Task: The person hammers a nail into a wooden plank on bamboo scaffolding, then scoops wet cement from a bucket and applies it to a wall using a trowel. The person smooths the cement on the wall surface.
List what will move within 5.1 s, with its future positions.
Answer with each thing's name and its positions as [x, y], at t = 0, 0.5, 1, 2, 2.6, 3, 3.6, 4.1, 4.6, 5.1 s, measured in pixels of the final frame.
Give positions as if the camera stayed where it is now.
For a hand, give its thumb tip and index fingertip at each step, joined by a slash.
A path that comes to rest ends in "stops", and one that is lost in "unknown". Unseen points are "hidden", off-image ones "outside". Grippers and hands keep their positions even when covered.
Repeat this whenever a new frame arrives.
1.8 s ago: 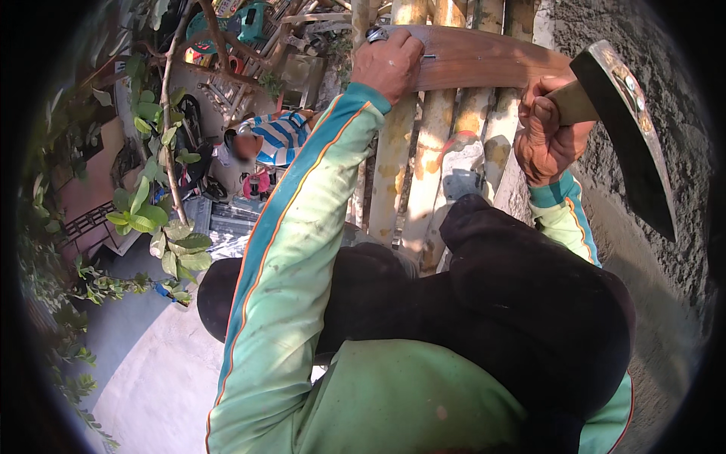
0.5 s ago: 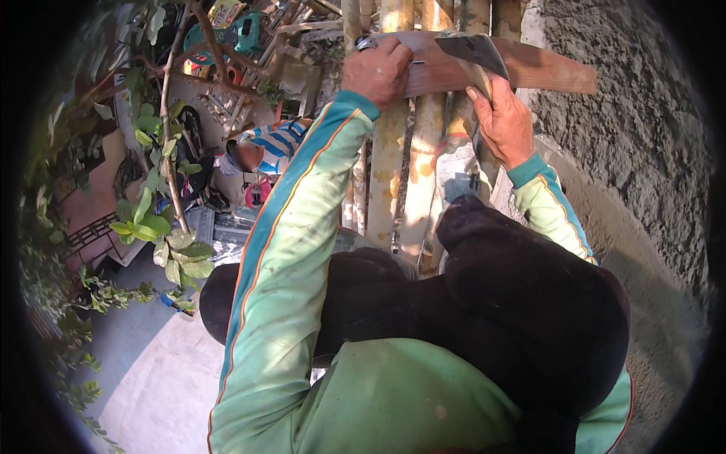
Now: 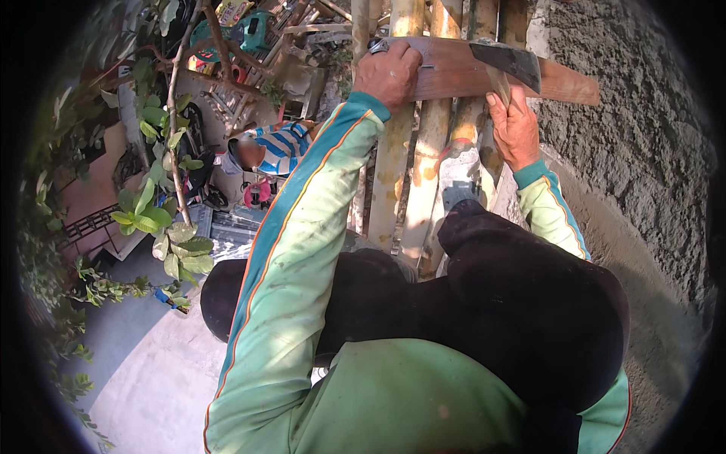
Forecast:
hatchet with wooden handle: [503, 72] [485, 71] [486, 71] [483, 74] [510, 73] [506, 75] [498, 72] [499, 71] [492, 74] [490, 76]
left hand: [417, 66]/[414, 60] [419, 66]/[414, 60] [420, 66]/[416, 60] [420, 67]/[416, 59] [420, 65]/[416, 59] [422, 66]/[419, 58] [424, 65]/[420, 59] [424, 63]/[420, 60] [411, 61]/[419, 53] [381, 55]/[376, 56]
right hand: [490, 96]/[497, 89] [477, 101]/[488, 95] [476, 98]/[489, 81] [476, 104]/[489, 100] [488, 95]/[504, 82] [489, 99]/[501, 91] [487, 100]/[497, 89] [489, 98]/[502, 93] [490, 108]/[501, 107] [488, 109]/[499, 110]

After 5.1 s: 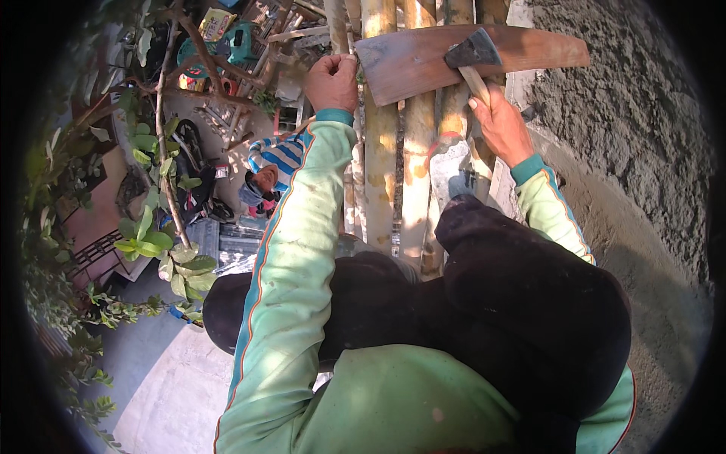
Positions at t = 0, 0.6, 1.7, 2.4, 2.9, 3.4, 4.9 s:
hatchet with wooden handle: [472, 66] [533, 101] [504, 52] [500, 68] [498, 70] [497, 68] [467, 77]
long wooden plank float with handle: [445, 57] [488, 49] [404, 59] [411, 61] [411, 62] [408, 68] [402, 39]
left hand: [357, 58]/[353, 59] [383, 71]/[376, 77] [314, 56]/[322, 62] [361, 63]/[312, 67] [353, 63]/[318, 69] [348, 76]/[321, 76] [432, 94]/[424, 77]
right hand: [473, 100]/[486, 100] [503, 106]/[508, 113] [512, 67]/[515, 53] [521, 77]/[512, 56] [521, 76]/[513, 56] [519, 77]/[513, 59] [476, 119]/[482, 104]

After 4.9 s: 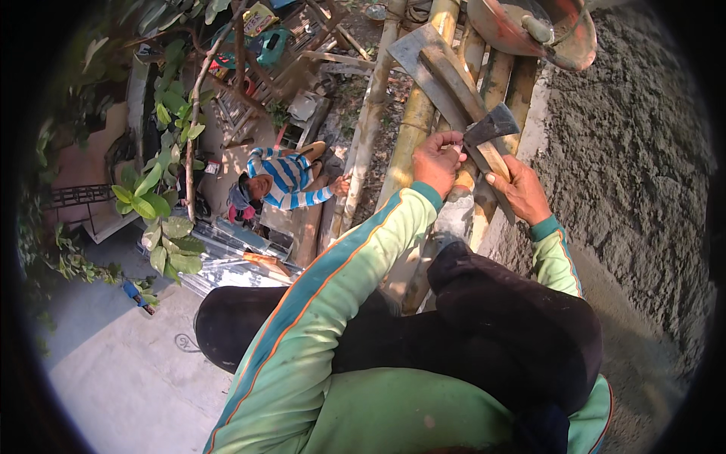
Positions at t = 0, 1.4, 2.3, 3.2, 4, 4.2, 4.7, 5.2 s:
hatchet with wooden handle: [490, 142] hidden [299, 210] hidden hidden hidden hidden hidden
long wooden plank float with handle: [456, 96] [457, 97] [464, 99] [486, 115] [478, 63] [472, 57] [487, 77] [487, 77]
left hand: [457, 149]/[454, 133] [304, 192]/[309, 196] [281, 225]/[278, 224] [351, 125]/[345, 100] [203, 288]/[238, 260] [217, 294]/[250, 284] [223, 309]/[228, 271] [246, 325]/[239, 280]
right hand: [489, 179]/[495, 168] [471, 136]/[483, 112] [465, 133]/[474, 109] [505, 119]/[488, 106] [502, 97]/[505, 72] [502, 99]/[503, 73] [507, 406]/[419, 365] [472, 335]/[427, 270]

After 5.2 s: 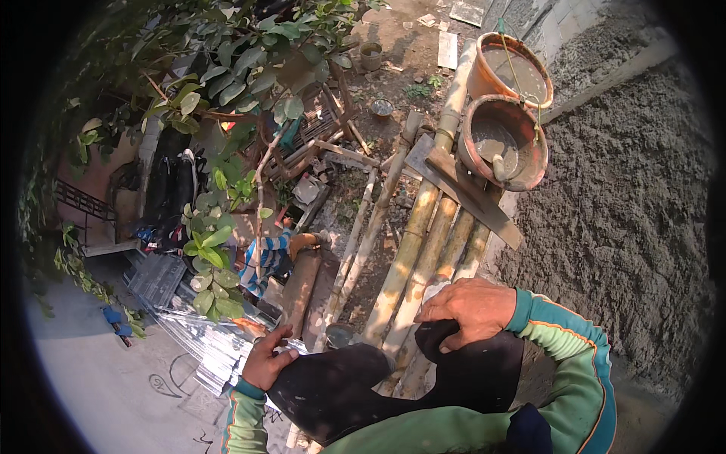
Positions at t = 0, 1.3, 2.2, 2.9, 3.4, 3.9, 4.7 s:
left hand: [298, 355]/[291, 327] outside [337, 409]/[338, 397] [323, 395]/[323, 382] [288, 415]/[286, 407] outside [228, 434]/[229, 421]
right hand: [446, 346]/[422, 317] outside/[500, 427] [545, 426]/[543, 407] [556, 430]/[556, 408] [545, 388]/[543, 384] [582, 363]/[588, 359] outside

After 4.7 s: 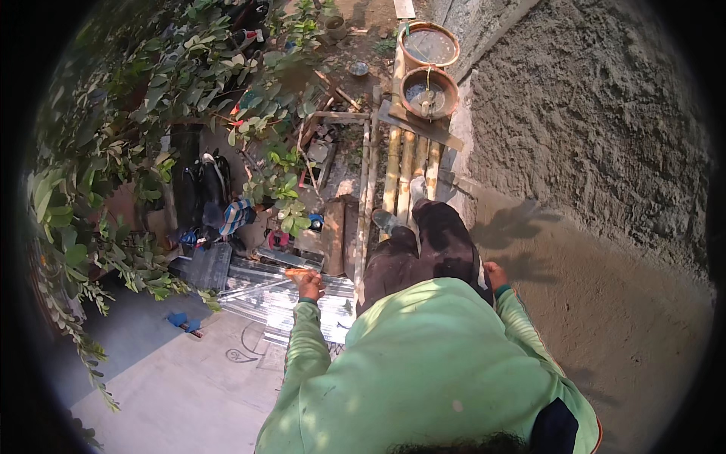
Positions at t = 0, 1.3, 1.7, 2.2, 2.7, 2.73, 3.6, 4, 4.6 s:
long wooden plank float with handle: [421, 127] [421, 127] [421, 127] [421, 127] [425, 137] [427, 138] [417, 265] [411, 263] hidden
left hand: [318, 277]/[317, 273] [355, 183]/[350, 180] [382, 153]/[380, 150] [389, 142]/[396, 131] [390, 127]/[393, 123] [391, 129]/[394, 124] [413, 154]/[406, 149] [402, 138]/[383, 137] [433, 105]/[424, 86]
right hand: [480, 268]/[481, 267] [458, 234]/[460, 228] [425, 211]/[426, 214] [437, 215]/[439, 213] [442, 193]/[444, 191] [439, 189]/[442, 186] [411, 266]/[418, 273] [401, 267]/[405, 273] [470, 171]/[473, 159]

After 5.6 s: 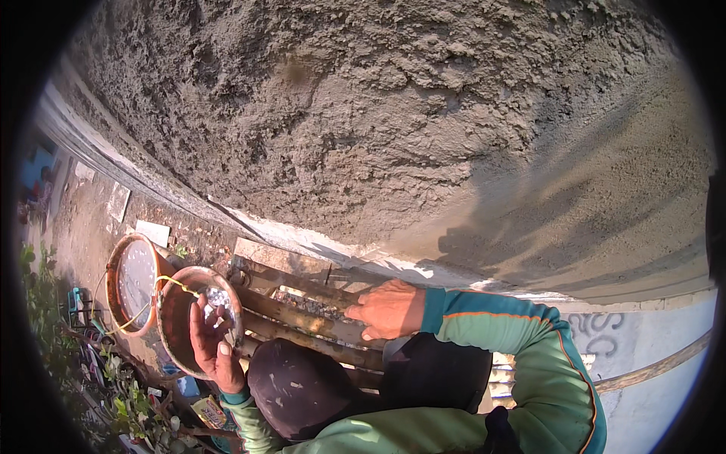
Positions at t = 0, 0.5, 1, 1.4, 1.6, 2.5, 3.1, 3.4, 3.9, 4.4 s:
cement-stained reddish bucket: [200, 320] [200, 320] [200, 320] [214, 325] [208, 327] [219, 318] [233, 313] [237, 314] [232, 314] [245, 320]
trowel with wooden handle: [225, 323] [225, 323] [225, 323] [225, 323] [225, 323] [219, 339] [245, 290] [263, 291] [249, 312] [267, 287]
left hand: [225, 345]/[197, 306] [208, 309]/[193, 294] [180, 330]/[175, 324] [200, 357]/[194, 338] [250, 353]/[240, 332] [225, 370]/[214, 364] [248, 353]/[246, 345] [253, 354]/[250, 347] [252, 350]/[250, 343] [248, 393]/[238, 379]
right hand: [371, 336]/[357, 315] [365, 331]/[361, 311] [355, 331]/[353, 313] [362, 332]/[360, 314] [364, 338]/[351, 317] [208, 389]/[200, 388] [247, 286]/[245, 278] [251, 279]/[244, 271] [250, 309]/[252, 303] [237, 288]/[245, 279]

